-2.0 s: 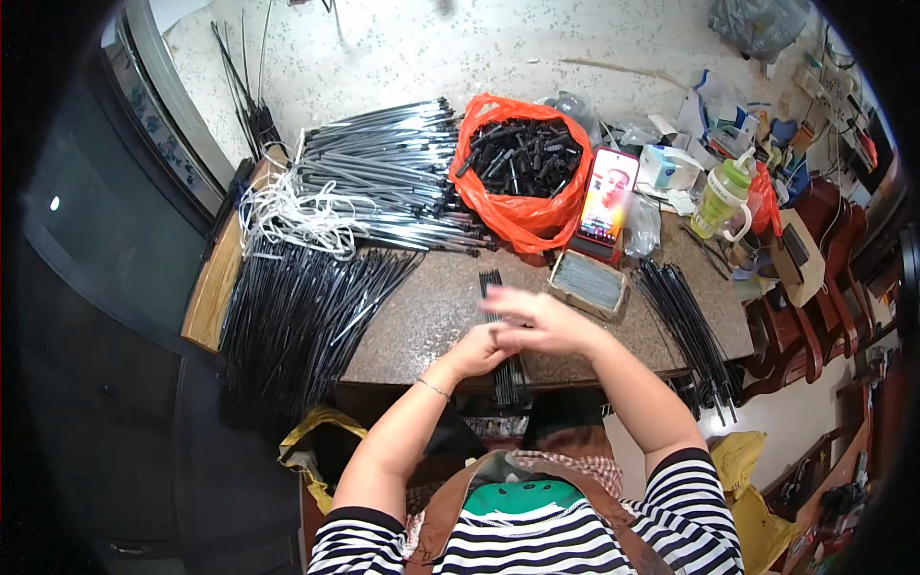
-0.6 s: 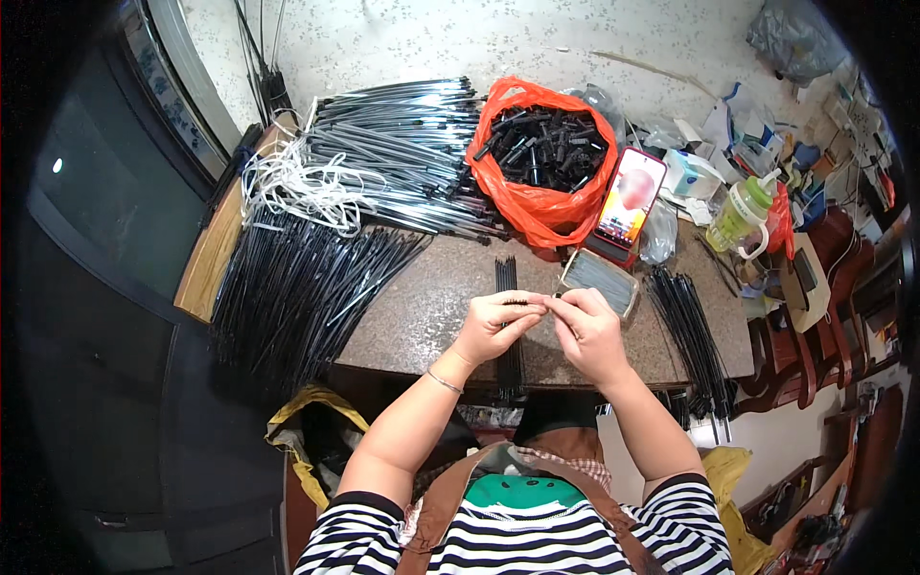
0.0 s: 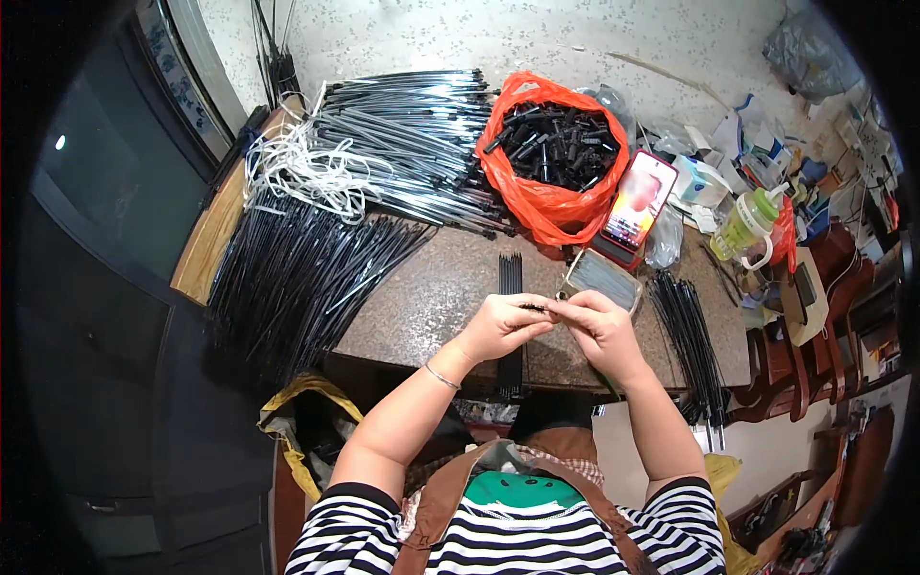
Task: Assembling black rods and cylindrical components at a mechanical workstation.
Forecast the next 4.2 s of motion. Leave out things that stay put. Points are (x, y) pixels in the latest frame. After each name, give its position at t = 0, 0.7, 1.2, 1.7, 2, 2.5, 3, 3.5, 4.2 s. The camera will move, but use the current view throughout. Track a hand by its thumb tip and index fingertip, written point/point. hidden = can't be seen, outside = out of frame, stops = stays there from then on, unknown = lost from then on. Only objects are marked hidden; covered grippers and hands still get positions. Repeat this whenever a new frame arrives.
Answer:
bunch of black umbrella ribs: (510, 328) (516, 348) (513, 350) (520, 384) (504, 399) (473, 412) (476, 414) (479, 415) (469, 415)
thin metal wire: (543, 308) hidden hidden hidden (512, 459) (436, 486) stops
left hand: (556, 344)/(562, 337) (542, 383)/(541, 374) (534, 447)/(570, 410) (547, 465)/(570, 431) (519, 451)/(536, 402) (501, 454)/(511, 412) (500, 429)/(514, 414) (502, 449)/(518, 414) (486, 450)/(506, 415)
right hand: (580, 337)/(565, 320) (550, 361)/(538, 338) (514, 340)/(502, 311) (523, 358)/(510, 336) (620, 306)/(623, 300) (573, 367)/(568, 357) (555, 375)/(554, 371) (552, 369)/(547, 361) (569, 383)/(559, 371)

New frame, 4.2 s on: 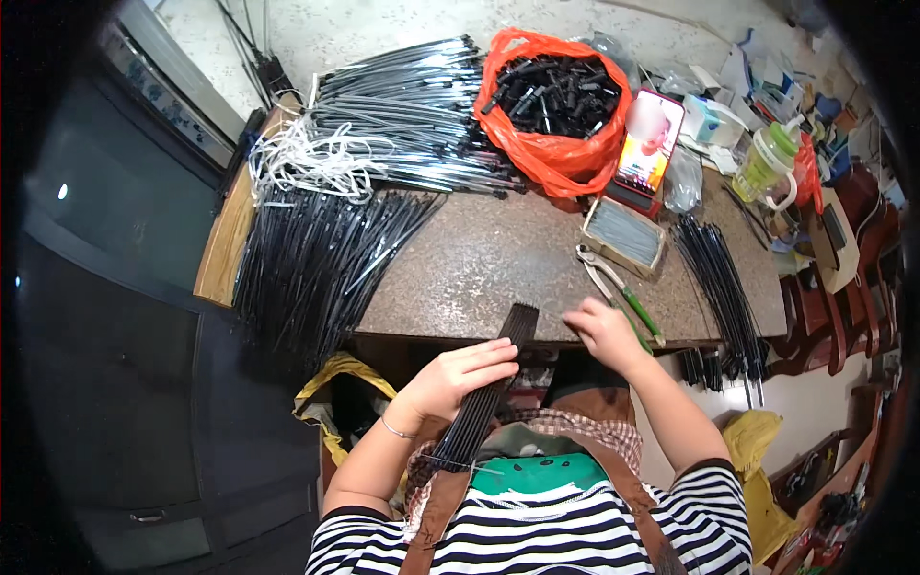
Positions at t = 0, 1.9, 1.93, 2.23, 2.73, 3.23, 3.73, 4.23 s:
bunch of black umbrella ribs: (489, 385) (654, 256) (661, 270) (625, 432) (593, 475) (583, 467) (634, 433) (610, 381)
metal shaft with black cap: hidden (527, 131) (534, 126) (462, 456) (526, 470) (557, 476) (617, 416) (612, 354)
thin metal wire: (459, 464) (589, 360) (596, 374) (558, 512) hidden hidden hidden hidden
thin metal wire: (528, 306) hidden hidden hidden (596, 392) (600, 369) (608, 341) (652, 238)
left hand: (505, 420)/(523, 382) (535, 166)/(546, 140) (534, 153)/(550, 120) (446, 360)/(426, 192) (552, 433)/(524, 340) (595, 454)/(548, 392) (630, 432)/(685, 277) (594, 293)/(645, 172)
right hand: (590, 344)/(579, 333) (719, 243)/(692, 199) (726, 245)/(698, 201) (690, 403)/(676, 345) (638, 438)/(617, 340) (624, 407)/(641, 316) (721, 381)/(764, 246) (736, 349)/(708, 206)

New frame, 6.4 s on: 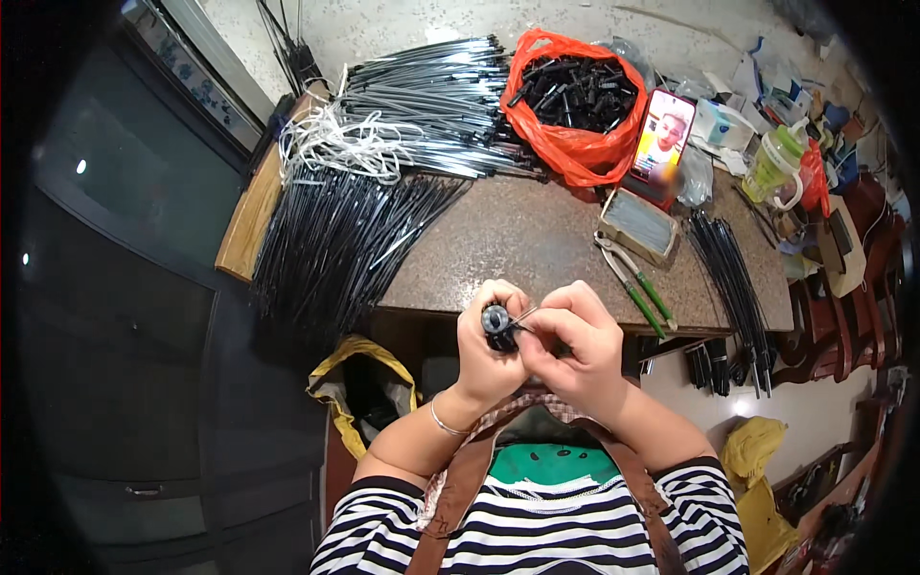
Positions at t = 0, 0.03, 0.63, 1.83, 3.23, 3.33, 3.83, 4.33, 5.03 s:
bunch of black umbrella ribs: (502, 339) (502, 338) (509, 360) (424, 343) (408, 363) (416, 374) (414, 373) (430, 360) (476, 305)
metal shaft with black cap: (497, 325) (496, 324) (508, 354) (418, 331) (407, 342) (414, 354) (410, 353) (426, 340) (475, 291)
green-handled pliers: (632, 282) (632, 282) (632, 282) (531, 364) (531, 356) (529, 374) (531, 370) (539, 364) (635, 278)
thin metal wire: (522, 318) (520, 314) (536, 368) hidden hidden hidden hidden hidden hidden
left hand: (563, 346)/(525, 337) (561, 343)/(523, 336) (563, 368)/(529, 361) (487, 353)/(454, 343) (502, 416)/(461, 337) (516, 416)/(468, 348) (509, 396)/(472, 352) (520, 367)/(474, 320) (538, 322)/(521, 284)
right hand: (534, 360)/(538, 345) (532, 359)/(536, 345) (574, 388)/(574, 367) (608, 426)/(594, 422) (566, 427)/(559, 399) (551, 449)/(534, 414) (538, 438)/(531, 427) (547, 422)/(543, 404) (644, 323)/(664, 316)

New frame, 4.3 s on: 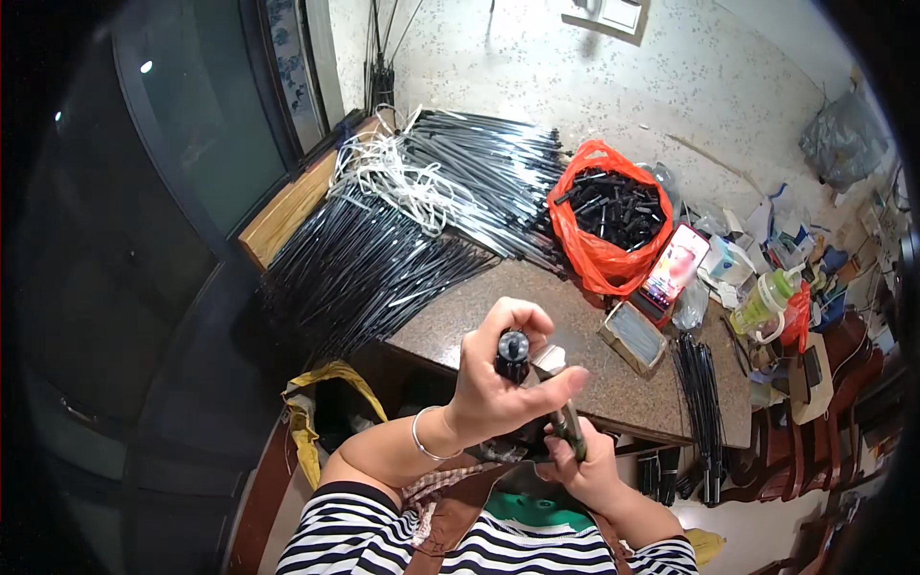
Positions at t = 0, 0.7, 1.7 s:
bunch of black umbrella ribs: (512, 369) (539, 341) (651, 317)
metal shaft with black cap: (513, 352) (541, 329) (669, 276)
green-handled pliers: (561, 407) (636, 362) (707, 385)
left hand: (587, 388)/(558, 346) (581, 367)/(575, 335) (656, 357)/(664, 275)
right hand: (560, 455)/(559, 440) (635, 400)/(653, 398) (643, 351)/(653, 331)

